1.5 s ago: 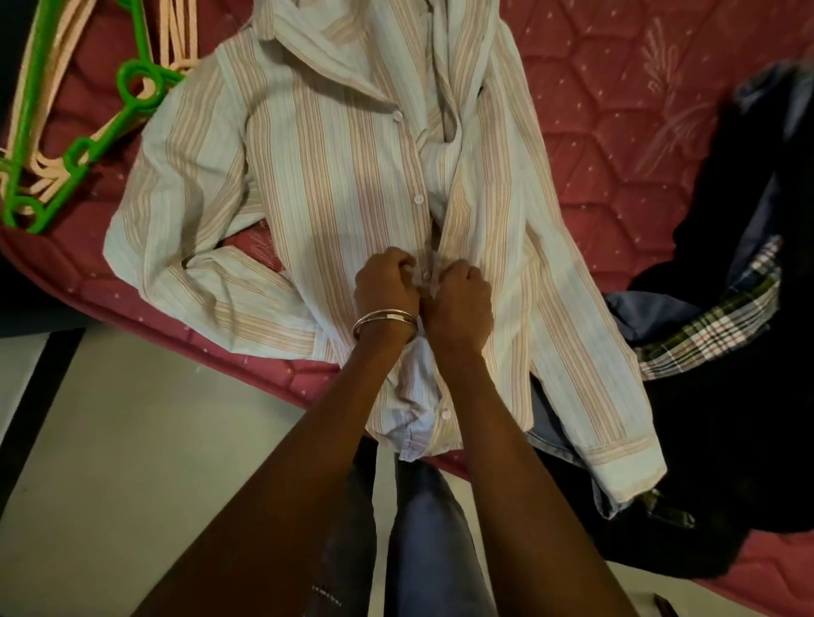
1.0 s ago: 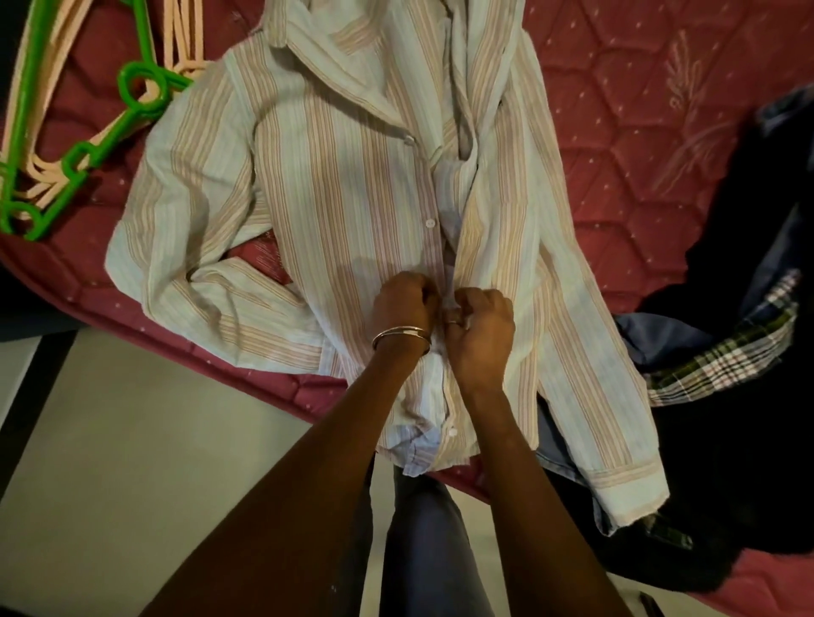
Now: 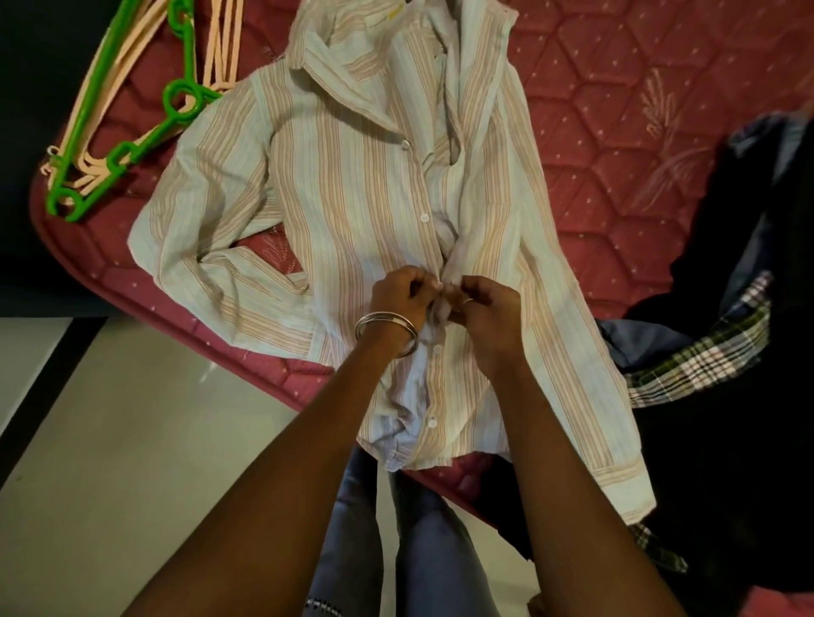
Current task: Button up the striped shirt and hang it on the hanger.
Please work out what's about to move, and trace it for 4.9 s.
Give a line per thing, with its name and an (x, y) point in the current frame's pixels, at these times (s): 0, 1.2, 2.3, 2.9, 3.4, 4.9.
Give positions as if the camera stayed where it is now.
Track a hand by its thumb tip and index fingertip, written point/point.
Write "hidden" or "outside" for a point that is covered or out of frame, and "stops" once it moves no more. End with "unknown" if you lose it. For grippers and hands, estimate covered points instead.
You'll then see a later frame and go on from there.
left hand: (430, 282)/(431, 285) (435, 278)/(437, 280) (434, 274)/(427, 279) (422, 217)/(417, 222) (416, 215)/(412, 220) (439, 209)/(435, 211)
right hand: (449, 289)/(444, 290) (455, 292)/(452, 283) (459, 296)/(445, 295) (455, 227)/(450, 232) (441, 223)/(434, 203) (466, 213)/(452, 206)

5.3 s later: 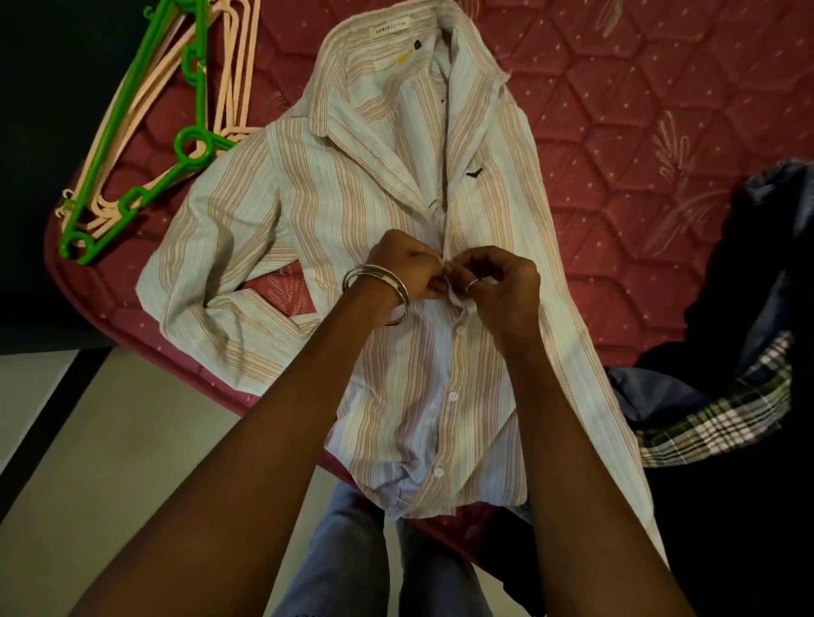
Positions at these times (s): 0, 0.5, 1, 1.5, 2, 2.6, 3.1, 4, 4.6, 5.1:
striped shirt: (426, 286) (421, 285) (422, 290) (426, 312) (429, 313) (422, 316) (418, 307) stops
left hand: (439, 266)/(445, 269) (425, 260)/(436, 267) (437, 256)/(438, 273) (422, 263)/(425, 272) (407, 214)/(424, 183) (445, 192)/(423, 178) (420, 181)/(398, 143) (430, 184)/(414, 165) (428, 177)/(404, 153) (439, 182)/(408, 170)
right hand: (449, 267)/(454, 266) (444, 270)/(442, 269) (461, 273)/(456, 268) (475, 297)/(464, 304) (459, 203)/(464, 198) (455, 202)/(459, 189) (437, 175)/(435, 164) (451, 190)/(440, 190) (435, 190)/(433, 185) (437, 199)/(438, 186)

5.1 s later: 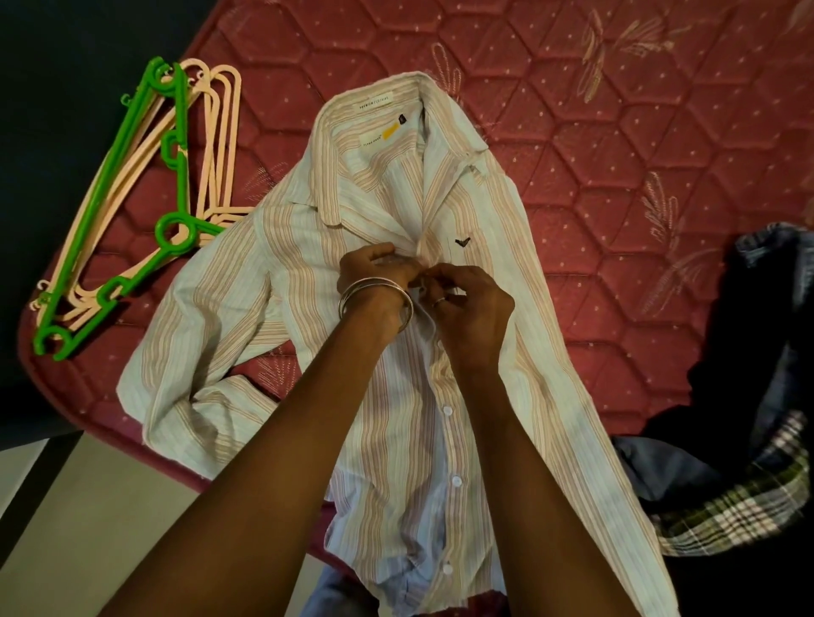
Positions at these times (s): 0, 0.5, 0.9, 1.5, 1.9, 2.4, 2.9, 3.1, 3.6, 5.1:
striped shirt: (420, 359) (419, 358) (418, 360) (423, 361) (422, 358) (411, 418) (432, 444) (419, 418) stops
green plastic hangers: (127, 214) (127, 214) (127, 214) (127, 214) (127, 214) (127, 214) (127, 214) (127, 214) (79, 202) (125, 233)
left hand: (433, 265)/(399, 248) (416, 271)/(411, 231) (413, 262)/(407, 214) (345, 357)/(357, 307) (338, 401)/(324, 362) (302, 548)/(270, 535) (193, 402)/(201, 400) (72, 342)/(70, 329) (33, 289)/(48, 282) (57, 124)/(87, 112)
right hand: (431, 283)/(432, 270) (438, 282)/(427, 279) (436, 265)/(431, 270) (513, 332)/(526, 317) (523, 396)/(535, 398) (537, 538)/(548, 513) (295, 322)/(303, 306) (239, 253)/(253, 231) (145, 231)/(164, 240) (336, 44)/(318, 70)

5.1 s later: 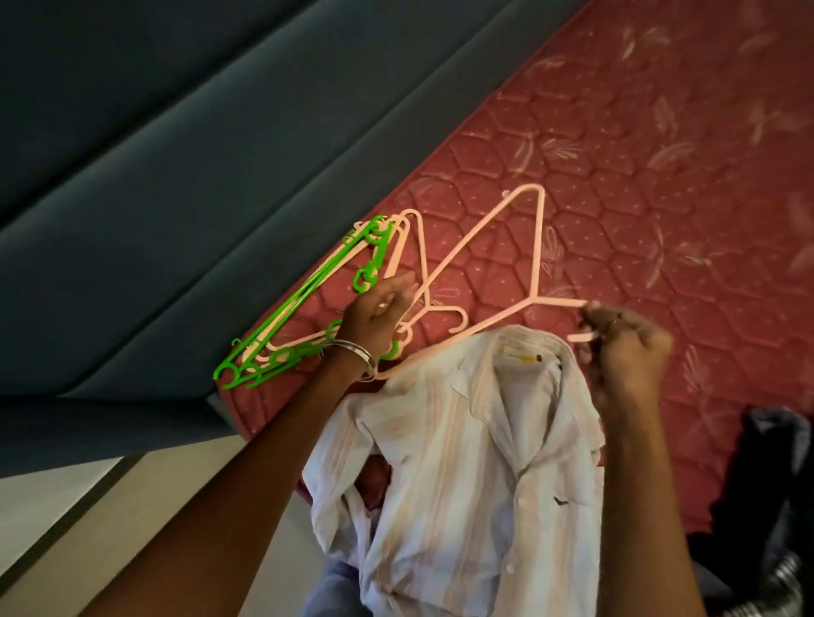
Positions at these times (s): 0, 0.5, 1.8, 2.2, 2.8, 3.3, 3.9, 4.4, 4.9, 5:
striped shirt: (483, 502) (483, 502) (493, 520) (498, 510) (506, 494) (495, 463) (480, 496) (475, 496) stops
peach plastic hanger: (496, 274) (642, 471) hidden hidden (554, 345) (531, 294) (533, 364) stops
left hand: (414, 294)/(412, 279) (574, 469)/(570, 459) (496, 340)/(485, 341) unknown
right hand: (590, 308)/(582, 322) outside/(809, 499) unknown

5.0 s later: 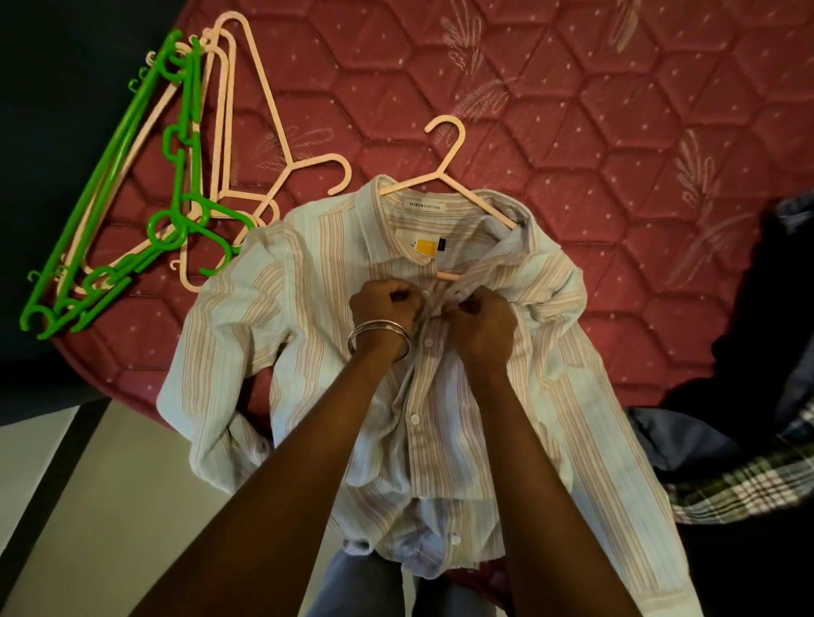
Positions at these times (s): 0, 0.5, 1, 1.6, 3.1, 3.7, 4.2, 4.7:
left hand: (422, 292)/(418, 290) (431, 290)/(430, 285) (441, 286)/(443, 285) (448, 275)/(448, 277) (435, 273)/(438, 276) (415, 259)/(404, 232) (425, 224)/(423, 210) (431, 225)/(437, 210)
right hand: (447, 301)/(451, 300) (464, 303)/(457, 300) (480, 308)/(490, 299) (486, 301)/(483, 285) (451, 293)/(449, 286) (489, 253)/(498, 271) (494, 231)/(486, 259) (470, 229)/(471, 217)

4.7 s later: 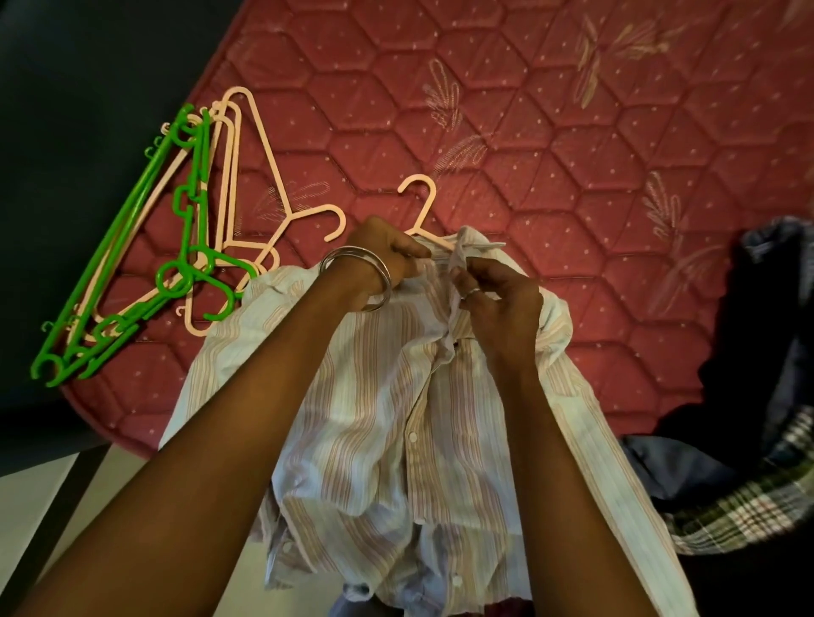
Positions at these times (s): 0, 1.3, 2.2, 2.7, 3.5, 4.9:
striped shirt: (413, 426) (413, 424) (413, 424) (417, 428) (399, 401) hidden
peach plastic hanger: (417, 248) (417, 248) (417, 248) (417, 248) (398, 195) hidden
left hand: (420, 269)/(425, 254) (435, 294)/(423, 267) (410, 284)/(415, 264) (423, 299)/(436, 268) (285, 247)/(292, 255) unknown
right hand: (455, 272)/(456, 261) (433, 297)/(432, 291) (432, 298)/(430, 301) (441, 306)/(452, 321) (419, 144)/(405, 125) unknown

